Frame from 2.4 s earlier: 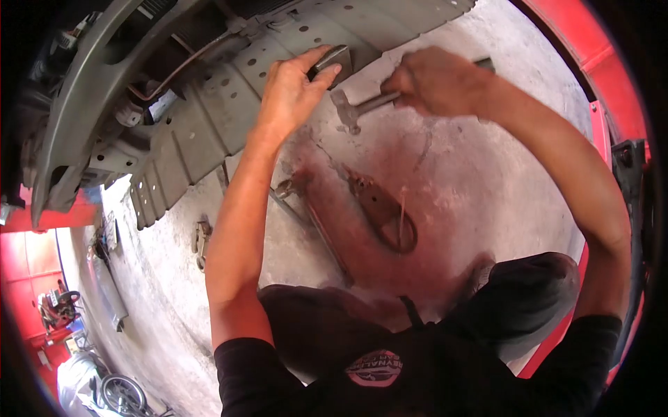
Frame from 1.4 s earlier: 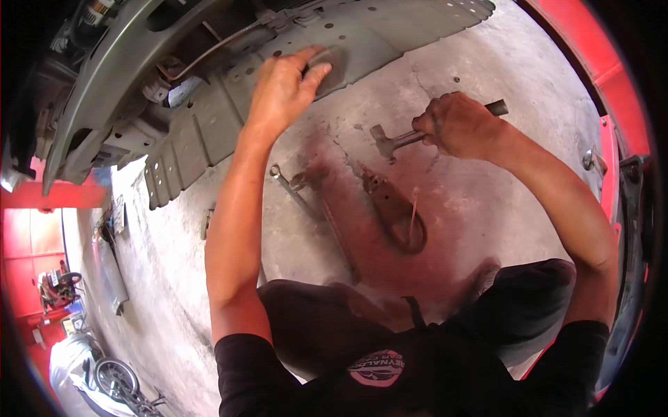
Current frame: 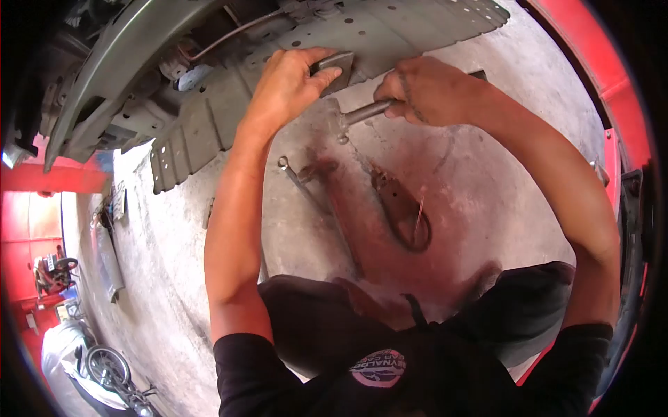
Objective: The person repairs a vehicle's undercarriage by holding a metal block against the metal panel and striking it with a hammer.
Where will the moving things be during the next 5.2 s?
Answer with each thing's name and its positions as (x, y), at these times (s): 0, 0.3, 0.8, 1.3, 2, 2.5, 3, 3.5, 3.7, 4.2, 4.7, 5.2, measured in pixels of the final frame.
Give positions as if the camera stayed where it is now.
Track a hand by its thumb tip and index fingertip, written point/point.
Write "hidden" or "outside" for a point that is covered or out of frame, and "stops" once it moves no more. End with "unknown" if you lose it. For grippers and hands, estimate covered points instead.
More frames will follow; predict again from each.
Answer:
ball-peen hammer: (381, 106) (385, 97) (372, 123) (383, 154) (370, 129) (385, 116) (412, 124) (427, 96) (436, 119) (425, 151) (395, 164) (407, 154)
dark metal block: (334, 69) (333, 69) (335, 68) (332, 66) (335, 64) (334, 64) (353, 63) (352, 61) (326, 58) (326, 117) (323, 115) (361, 152)
left hand: (337, 72)/(328, 55) (339, 69)/(334, 51) (335, 71)/(329, 53) (336, 71)/(334, 53) (337, 73)/(333, 56) (338, 71)/(330, 53) (358, 68)/(349, 50) (358, 65)/(347, 47) (320, 47)/(313, 43) (342, 107)/(324, 89) (327, 106)/(316, 87) (349, 136)/(361, 131)
right hand: (397, 112)/(386, 98) (393, 97)/(382, 82) (396, 130)/(386, 115) (404, 151)/(386, 143) (390, 142)/(378, 127) (403, 127)/(388, 110) (430, 130)/(417, 115) (446, 103)/(443, 90) (451, 133)/(450, 123) (419, 155)/(419, 155) (393, 170)/(385, 170) (411, 152)/(401, 157)

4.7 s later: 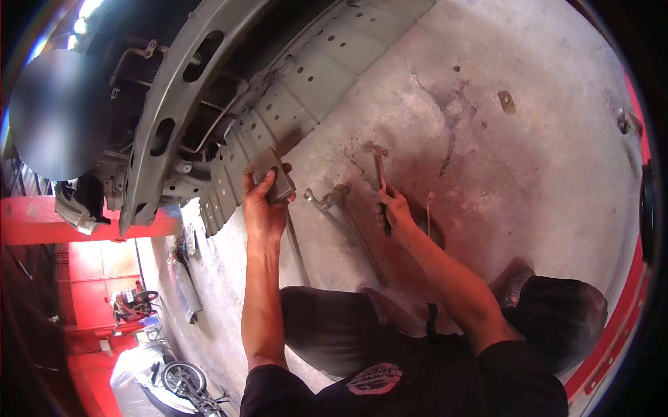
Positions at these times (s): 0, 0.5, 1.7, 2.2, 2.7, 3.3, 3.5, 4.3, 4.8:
ball-peen hammer: (382, 182) (392, 170) (381, 176) (323, 164) (356, 184) (326, 163) (376, 184) (347, 173) (354, 163)
dark metal block: (273, 177) (328, 188) (261, 153) (269, 146) (277, 139) (271, 139) stops
left hand: (271, 172)/(266, 157) (312, 179)/(326, 169) (267, 156)/(256, 141) (274, 146)/(270, 139) (277, 141)/(274, 132) (276, 141)/(271, 133) (279, 145)/(274, 136) (274, 157)/(267, 143) (278, 149)/(271, 137)
right hand: (378, 189)/(377, 189) (395, 167)/(387, 174) (382, 173)/(374, 187) (372, 178)/(363, 195) (367, 180)/(355, 194) (358, 170)/(359, 192) (379, 184)/(377, 201) (358, 169)/(361, 190) (369, 169)/(368, 186)

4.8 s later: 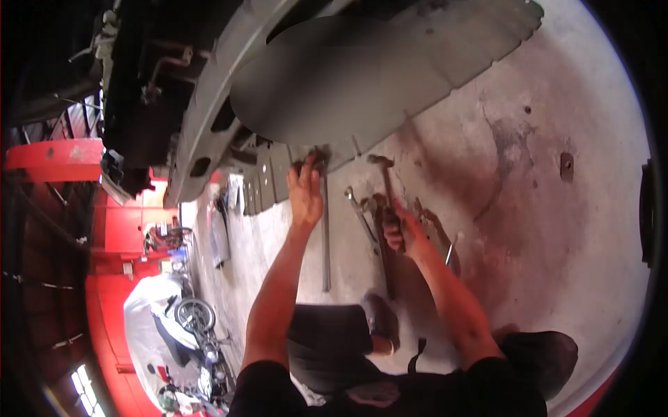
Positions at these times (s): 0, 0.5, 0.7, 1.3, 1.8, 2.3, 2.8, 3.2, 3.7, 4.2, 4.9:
ball-peen hammer: (389, 195) (398, 201) (387, 188) (453, 187) (448, 175) (416, 163) (438, 167) (353, 224) (396, 169) (431, 153) (425, 152)
dark metal block: (312, 162) (314, 163) (313, 163) (342, 220) (399, 164) (389, 152) (373, 156) (369, 160) (365, 160) stops
left hand: (316, 172)/(314, 154) (316, 170)/(314, 155) (318, 171)/(316, 156) (342, 221)/(342, 204) (384, 163)/(394, 150) (373, 151)/(374, 129) (350, 150)/(351, 127) (347, 152)/(352, 130) (344, 150)/(346, 127) (341, 155)/(346, 131) (341, 152)/(342, 134)
right hand: (401, 205)/(396, 221) (403, 198)/(393, 209) (392, 191)/(388, 209) (449, 193)/(443, 203) (439, 204)/(450, 185) (423, 189)/(433, 165) (426, 178)/(442, 161) (353, 248)/(366, 202) (388, 202)/(397, 175) (445, 163)/(464, 151) (423, 174)/(443, 170)

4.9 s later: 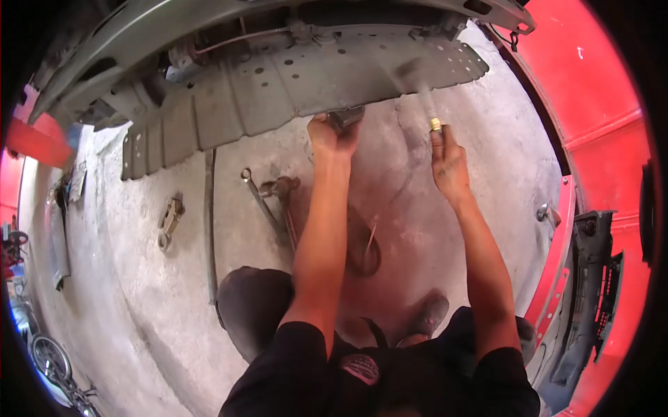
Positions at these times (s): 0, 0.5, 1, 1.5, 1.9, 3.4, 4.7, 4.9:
ball-peen hammer: (433, 118) (344, 133) (373, 108) (338, 133) (478, 96) (453, 139) (338, 132) (352, 141)
dark metal block: (344, 119) (351, 115) (350, 114) (353, 120) (348, 117) (320, 137) (329, 112) (330, 113)
left hand: (325, 101)/(334, 85) (327, 108)/(340, 93) (329, 111)/(336, 98) (327, 101)/(334, 88) (323, 104)/(336, 90) (306, 136)/(314, 122) (301, 87)/(318, 71) (308, 82)/(320, 67)
right hand: (436, 132)/(437, 135) (354, 148)/(357, 147) (380, 124)/(375, 129) (377, 129)/(374, 134) (438, 138)/(407, 136) (457, 157)/(435, 165) (349, 151)/(351, 142) (364, 160)/(365, 156)

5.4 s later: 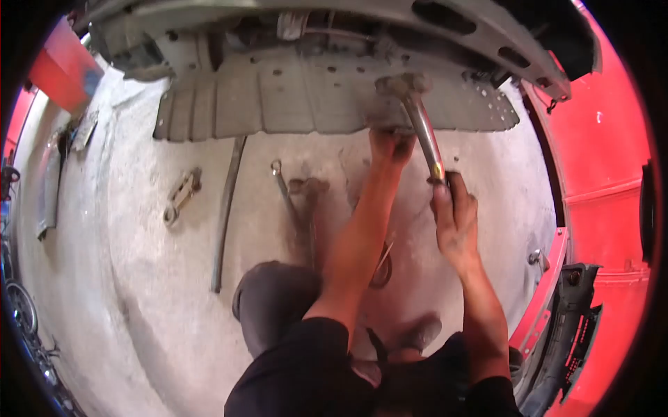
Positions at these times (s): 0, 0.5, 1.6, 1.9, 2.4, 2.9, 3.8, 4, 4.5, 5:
ball-peen hammer: (432, 156) (423, 205) (360, 206) (330, 207) (318, 204) (322, 180) (389, 192) (383, 205) (381, 207) (404, 194)
dark metal block: (398, 132) (359, 143) (359, 145) (269, 101) (267, 110) (258, 105) (295, 118) (325, 112) (312, 109) (323, 122)
left hand: (379, 108)/(391, 94) (343, 131)/(361, 120) (376, 140)/(368, 140) (282, 104)/(283, 86) (271, 100)/(276, 83) (265, 117)/(271, 98) (302, 142)/(306, 122) (330, 124)/(334, 106) (315, 116)/(317, 99) (323, 134)/(326, 117)
right hand: (442, 171)/(437, 169) (415, 219)/(405, 225) (365, 207)/(349, 215) (339, 208)/(320, 215) (323, 214)/(314, 228) (331, 178)/(313, 191) (390, 211)/(383, 224) (388, 200)/(382, 205) (384, 205)/(377, 218) (409, 194)/(397, 201)

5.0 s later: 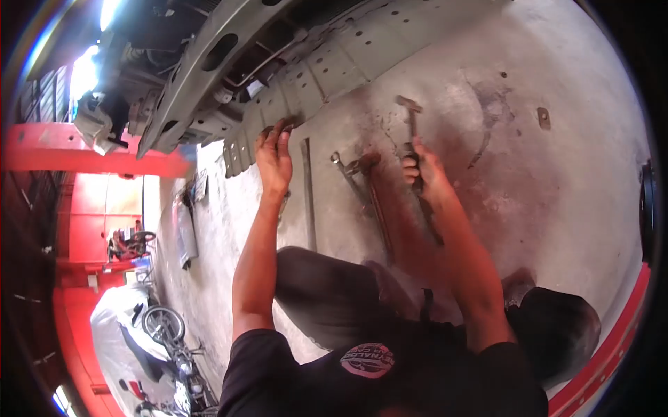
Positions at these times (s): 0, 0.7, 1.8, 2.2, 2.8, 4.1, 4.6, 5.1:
ball-peen hammer: (413, 139) (292, 136) (243, 130) (247, 131) (335, 97) (413, 159) (401, 140) (426, 146)
dark metal block: (282, 127) (278, 163) (258, 174) (255, 177) (256, 172) (301, 134) (329, 98) (336, 139)
left hand: (285, 135)/(284, 122) (267, 159)/(272, 150) (252, 172)/(253, 166) (246, 176)/(249, 165) (242, 171)/(246, 155) (312, 135)/(306, 119) (334, 111)/(329, 90) (345, 152)/(348, 131)
right hand: (417, 136)/(410, 149) (313, 161)/(306, 128) (268, 147)/(245, 122) (270, 146)/(254, 124) (350, 118)/(331, 91) (416, 153)/(409, 160) (402, 154)/(393, 163) (427, 142)/(417, 153)

